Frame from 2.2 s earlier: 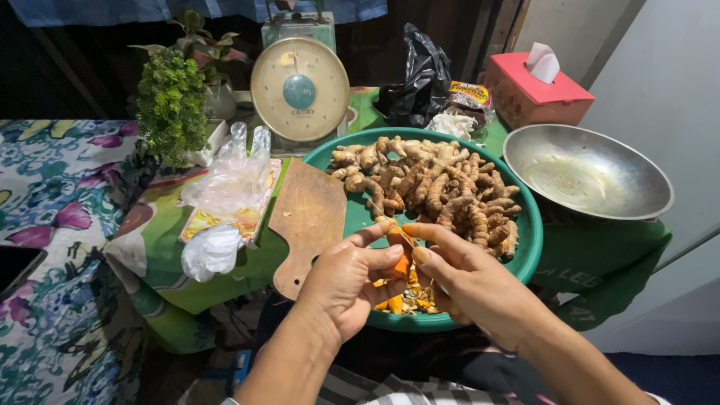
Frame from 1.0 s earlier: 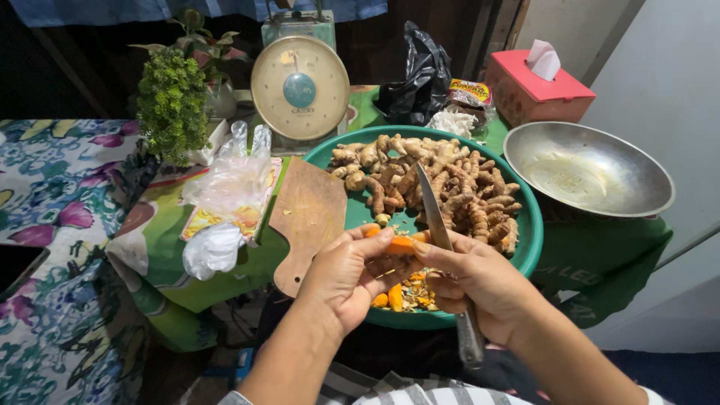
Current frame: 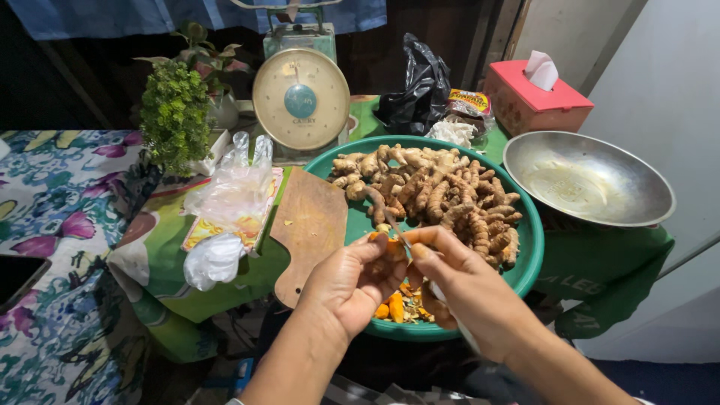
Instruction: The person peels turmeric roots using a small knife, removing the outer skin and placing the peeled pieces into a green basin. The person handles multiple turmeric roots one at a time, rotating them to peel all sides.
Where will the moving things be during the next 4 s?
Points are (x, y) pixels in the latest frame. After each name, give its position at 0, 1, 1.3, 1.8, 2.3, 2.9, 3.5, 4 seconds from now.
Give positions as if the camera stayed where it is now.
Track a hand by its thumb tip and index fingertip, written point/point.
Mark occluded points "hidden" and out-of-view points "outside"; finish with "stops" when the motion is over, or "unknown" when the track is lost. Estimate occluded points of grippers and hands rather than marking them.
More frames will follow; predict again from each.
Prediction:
small steel knife: (430, 281) (410, 258) (414, 269) (446, 277) (420, 272) (414, 265) stops
right hand: (419, 250)/(403, 250) (406, 253)/(399, 246) (408, 261)/(389, 247) (440, 232)/(423, 232) (420, 263)/(400, 239) (409, 268)/(401, 252) (404, 261)/(393, 250) (408, 260)/(398, 256)

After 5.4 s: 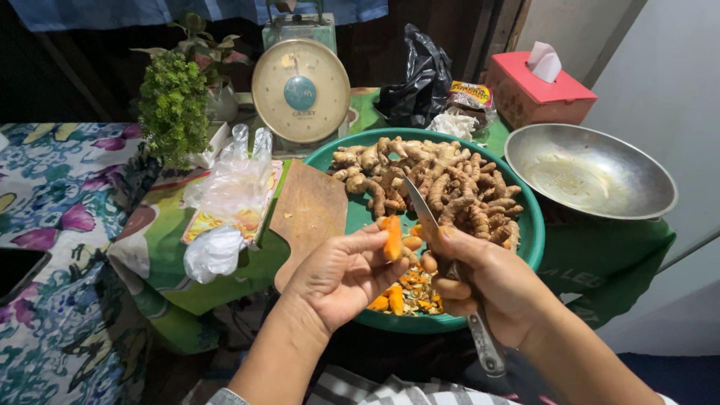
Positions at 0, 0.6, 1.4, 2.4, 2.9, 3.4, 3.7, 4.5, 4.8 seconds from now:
small steel knife: (452, 272) (411, 263) (415, 262) (428, 277) (450, 273) (416, 263) (423, 262) (418, 262) (432, 272)
partly peeled turmeric root: (391, 239) (378, 229) (381, 231) (392, 242) (379, 236) (375, 235) (389, 241) stops
right hand: (445, 236)/(433, 254) (410, 270)/(392, 240) (411, 259)/(392, 238) (413, 246)/(403, 247) (441, 234)/(424, 231) (413, 271)/(398, 236) (416, 251)/(402, 240) (408, 251)/(402, 248) (426, 239)/(416, 245)

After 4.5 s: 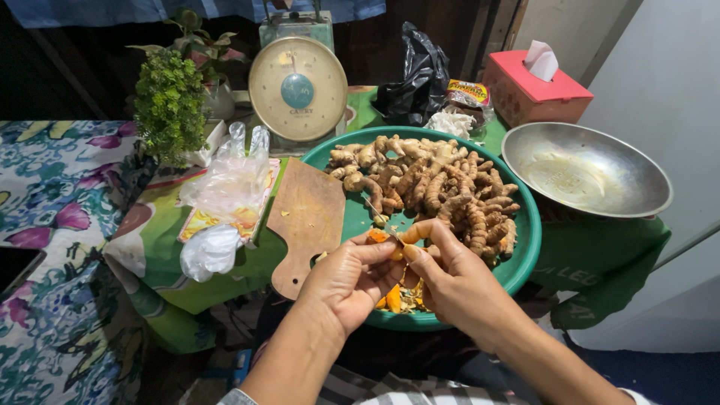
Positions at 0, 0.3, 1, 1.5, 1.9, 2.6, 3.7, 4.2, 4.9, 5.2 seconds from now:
small steel knife: (419, 261) (432, 271) (454, 263) (412, 260) (415, 252) (414, 258) (426, 258) (449, 274) (431, 267) (433, 270)
left hand: (390, 244)/(388, 235) (390, 241)/(392, 235) (379, 226)/(388, 235) (373, 228)/(376, 225) (385, 234)/(392, 238) (382, 227)/(387, 229) (384, 229)/(396, 233) (382, 231)/(380, 215) (397, 241)/(391, 215) (396, 238)/(391, 213)
right hand: (408, 250)/(402, 247) (426, 239)/(416, 244) (446, 221)/(419, 239) (412, 265)/(397, 233) (412, 259)/(410, 233) (417, 260)/(400, 233) (425, 242)/(405, 231) (438, 242)/(426, 252) (427, 253)/(403, 241) (428, 255)/(403, 244)

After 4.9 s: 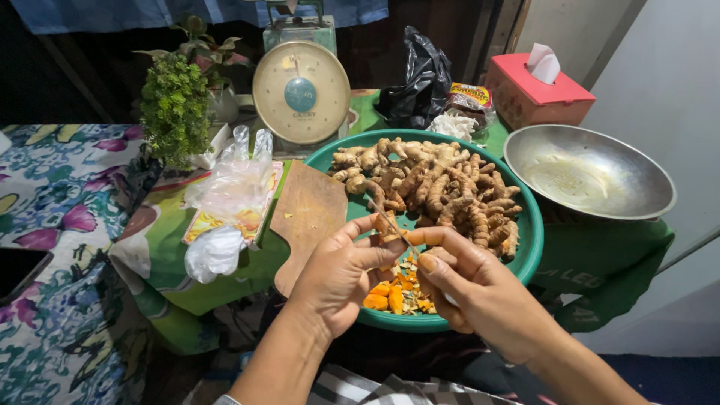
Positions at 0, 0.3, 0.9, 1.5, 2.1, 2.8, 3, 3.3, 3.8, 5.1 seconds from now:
small steel knife: (430, 270) (432, 272) (435, 276) (426, 279) (445, 285) (439, 284) (432, 283) stops
left hand: (395, 244)/(389, 218) (394, 241)/(390, 216) (401, 246)/(401, 220) (393, 243)/(395, 223) (385, 244)/(397, 220) (382, 242)/(380, 222) (382, 238)/(378, 220) (379, 239)/(371, 219) (384, 238)/(375, 216) (380, 241)/(378, 223)

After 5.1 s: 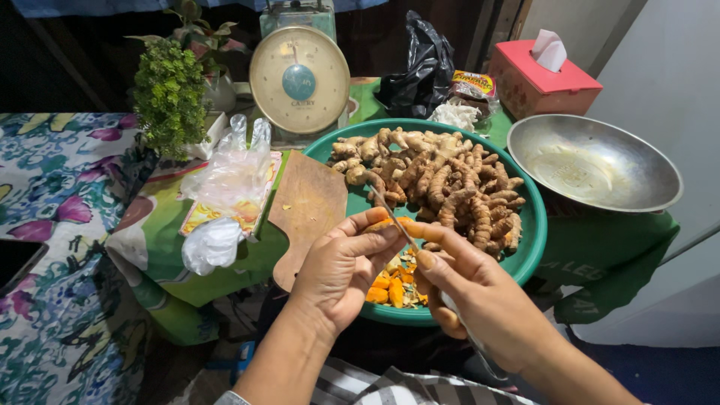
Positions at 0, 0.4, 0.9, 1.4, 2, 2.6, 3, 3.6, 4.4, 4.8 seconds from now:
partly peeled turmeric root: (388, 227) (388, 230) (389, 231) (391, 236) (395, 234) (395, 232) (402, 243) (392, 243) (386, 240) (386, 236)
left hand: (381, 233)/(379, 216) (390, 236)/(384, 218) (397, 234)/(393, 217) (401, 238)/(395, 221) (381, 228)/(381, 226) (382, 237)/(382, 227) (396, 241)/(408, 229) (380, 238)/(380, 230) (374, 239)/(378, 229) (378, 226)/(379, 226)
right hand: (427, 255)/(404, 233) (424, 251)/(401, 234) (430, 250)/(406, 236) (426, 252)/(408, 241) (444, 240)/(430, 233) (440, 237)/(428, 240) (428, 245)/(407, 237) (421, 255)/(402, 252) (418, 256)/(399, 257) (417, 259)/(400, 234)

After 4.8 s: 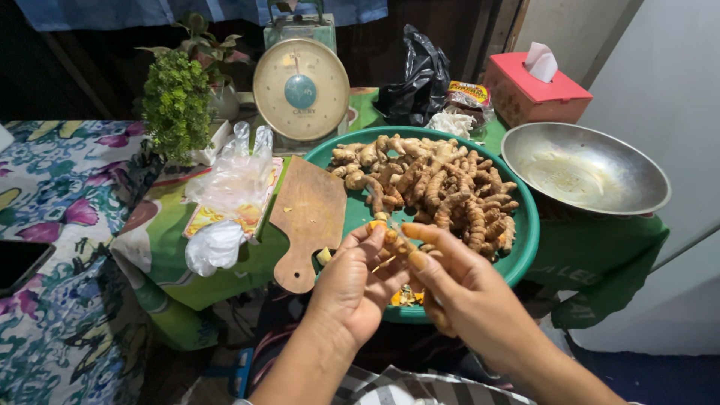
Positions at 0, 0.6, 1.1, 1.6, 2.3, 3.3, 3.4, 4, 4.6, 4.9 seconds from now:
small steel knife: (425, 268) (420, 251) (425, 250) (437, 266) (427, 254) (433, 267) (435, 267) (438, 275) (457, 267) (434, 256)
partly peeled turmeric root: (385, 237) (386, 231) (392, 228) (395, 226) (393, 225) (399, 228) (399, 228) (392, 231) stops
left hand: (377, 228)/(379, 228) (385, 232)/(377, 224) (391, 227)/(387, 219) (394, 222)/(390, 217) (386, 222)/(388, 219) (392, 228)/(398, 220) (392, 229)/(398, 219) (392, 228)/(404, 220) (380, 222)/(391, 222) (376, 226)/(390, 216)
right hand: (415, 258)/(399, 234) (414, 254)/(402, 232) (417, 241)/(405, 236) (431, 237)/(414, 236) (422, 248)/(404, 220) (422, 239)/(407, 237) (425, 242)/(406, 234) (433, 246)/(413, 235) (448, 230)/(429, 230) (427, 244)/(406, 229)

